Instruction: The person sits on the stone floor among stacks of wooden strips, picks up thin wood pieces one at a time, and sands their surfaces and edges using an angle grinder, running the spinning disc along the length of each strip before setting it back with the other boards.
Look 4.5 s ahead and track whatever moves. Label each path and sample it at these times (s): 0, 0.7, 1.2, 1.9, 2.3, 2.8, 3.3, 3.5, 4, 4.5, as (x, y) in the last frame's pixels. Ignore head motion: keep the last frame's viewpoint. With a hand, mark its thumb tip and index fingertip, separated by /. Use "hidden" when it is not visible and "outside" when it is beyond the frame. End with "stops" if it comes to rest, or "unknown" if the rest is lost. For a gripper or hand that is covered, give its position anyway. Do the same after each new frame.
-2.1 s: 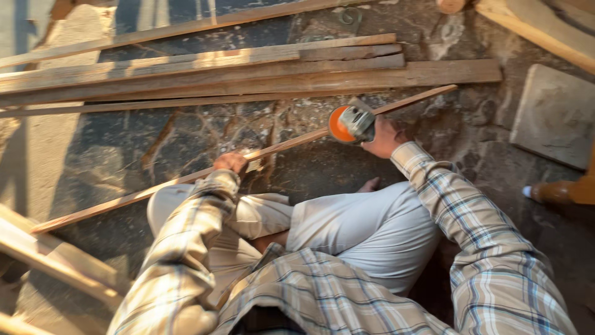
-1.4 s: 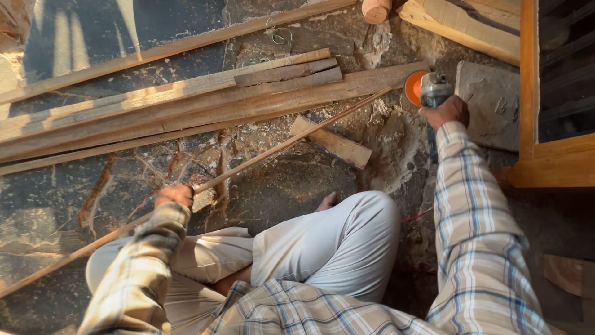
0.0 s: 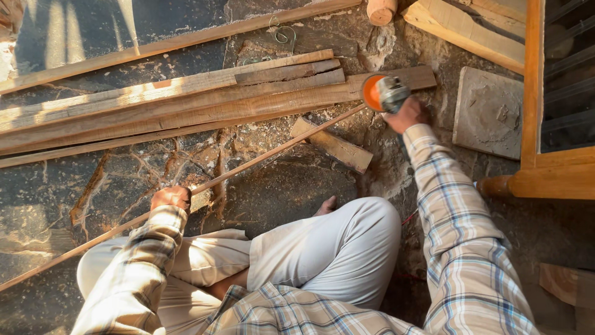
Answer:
angle grinder: (390, 96) (353, 117) (380, 98) (275, 145) (371, 113) (279, 146) (350, 108) (342, 119) (279, 144) (275, 158)
thin wooden strip: (203, 187) (200, 188) (199, 188) (196, 187) (202, 183) (228, 171) (228, 173) (228, 172) (235, 166) (232, 171)
left hand: (189, 195)/(188, 200) (189, 193)/(187, 200) (195, 188)/(194, 192) (193, 188)/(192, 191) (199, 185)/(198, 187) (221, 177)/(218, 178) (222, 178)/(220, 178) (221, 178)/(219, 177) (206, 188)/(203, 183) (213, 179)/(211, 177)
right hand: (384, 118)/(406, 104) (355, 141)/(373, 124) (374, 120)/(391, 104) (288, 166)/(297, 138) (359, 133)/(382, 124) (291, 167)/(303, 140) (344, 131)/(363, 118) (339, 143)/(357, 126) (292, 165)/(305, 140) (292, 176)/(302, 151)

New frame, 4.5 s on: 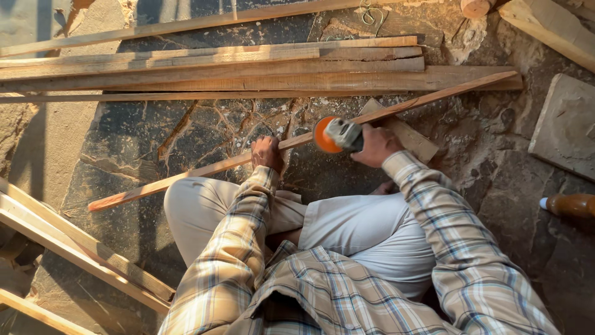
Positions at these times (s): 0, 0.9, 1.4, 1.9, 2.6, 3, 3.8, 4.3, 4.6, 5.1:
angle grinder: (342, 135) (416, 106) (411, 129) (405, 155) (432, 160) (436, 171) (434, 181) (443, 179) (442, 179) (438, 185)
thin wooden strip: (299, 140) (311, 135) (248, 133) (137, 146) (89, 141) (48, 211) (50, 213) (56, 191) stops
long narrow wooden slat: (209, 51) (209, 51) (209, 51) (209, 51) (209, 51) (209, 51) (209, 51) (209, 51) (209, 29) (233, 53)
left hand: (281, 145)/(279, 143) (282, 150)/(282, 130) (228, 122)/(231, 126) (281, 143)/(283, 134) (231, 136)/(230, 138) (161, 246)/(164, 238) (184, 207)/(180, 194) (220, 63)/(220, 66) (231, 25)/(229, 19) (240, 66)/(235, 63)
right hand: (356, 155)/(370, 133) (407, 127)/(430, 122) unknown

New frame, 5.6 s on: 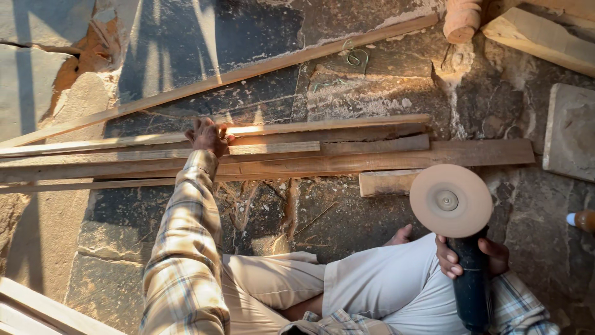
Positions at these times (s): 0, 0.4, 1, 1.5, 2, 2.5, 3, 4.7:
wide wooden plank: (270, 167) (270, 167) (259, 126) (268, 113) (245, 75) (229, 71) (249, 154) (151, 118)
long narrow wooden slat: (218, 133) (212, 133) (211, 97) (218, 91) (224, 97) (230, 102) (207, 83) (207, 83)
pale wooden batten: (160, 154) (160, 154) (155, 120) (165, 112) (156, 109) (147, 106) (139, 104) (139, 104)
cracked wooden board: (232, 158) (232, 158) (214, 118) (223, 110) (216, 93) (211, 80) (207, 69) (207, 69)
left hand: (236, 139)/(226, 133) (265, 165)/(264, 137) (272, 141)/(261, 104) (259, 125)/(262, 106) (237, 88)/(239, 74) (233, 105)/(224, 105) (248, 165)/(253, 145) (126, 111)/(117, 106)

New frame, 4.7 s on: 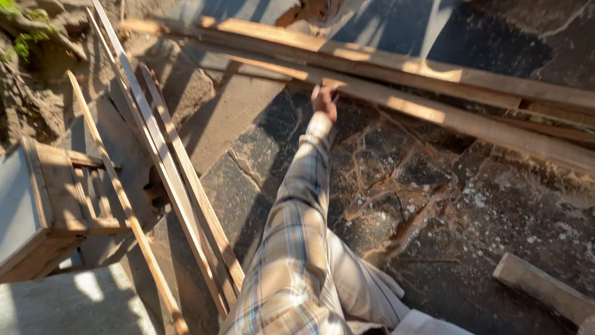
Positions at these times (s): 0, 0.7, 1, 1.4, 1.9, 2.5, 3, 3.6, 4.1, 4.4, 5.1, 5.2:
angle grinder: hidden hidden outside outside outside outside outside outside outside (583, 263) outside outside
wide wooden plank: (358, 89) (362, 110) (366, 172) (389, 196) (405, 196) (409, 163) (418, 159) (356, 185) (368, 201) stops
short wooden block: (549, 290) (549, 290) (549, 290) (549, 290) (581, 301) (521, 256) stops
left hand: (337, 72)/(330, 64) (338, 105)/(338, 106) (310, 158)/(309, 154) (407, 224)/(412, 210) (520, 277)/(557, 277) (459, 207)/(503, 212) (436, 183)/(442, 150) (344, 204)/(350, 173) (401, 225)/(407, 190) stops

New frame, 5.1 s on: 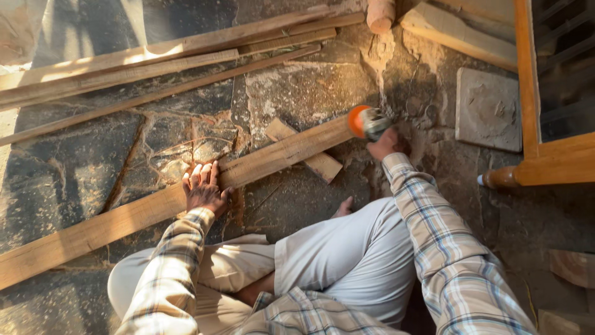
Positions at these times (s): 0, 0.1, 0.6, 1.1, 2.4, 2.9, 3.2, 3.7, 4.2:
angle grinder: (372, 124) (354, 129) (377, 112) (386, 109) (306, 132) (343, 130) (326, 138) (335, 142) (321, 138)
right hand: (369, 145)/(384, 132) (364, 151)/(378, 138) (373, 132)/(388, 119) (380, 129)/(396, 117) (321, 152)/(332, 130) (348, 156)/(360, 141) (334, 162)/(354, 142) (344, 166)/(361, 147) (329, 160)/(347, 140)

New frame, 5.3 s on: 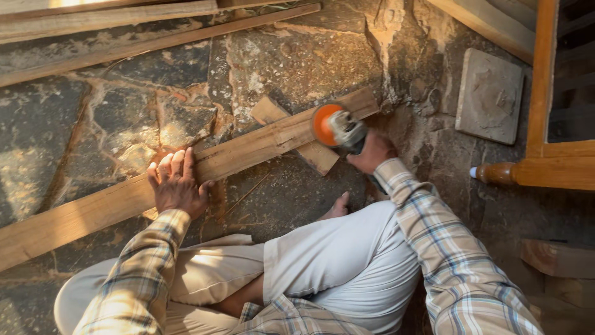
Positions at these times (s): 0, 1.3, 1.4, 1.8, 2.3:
angle grinder: (341, 128) (361, 109) (346, 110) (354, 108) (298, 119)
wide wooden plank: (186, 174) (175, 177) (181, 174) (165, 172) (177, 173)
left hand: (209, 184)/(185, 149) (251, 164)/(226, 136) (270, 153)/(243, 123) (235, 174)/(212, 128) (215, 183)/(187, 151)
right hand: (353, 158)/(369, 138) (356, 134)/(379, 118) (346, 138)/(364, 122) (347, 131)/(365, 117) (305, 144)/(319, 123)

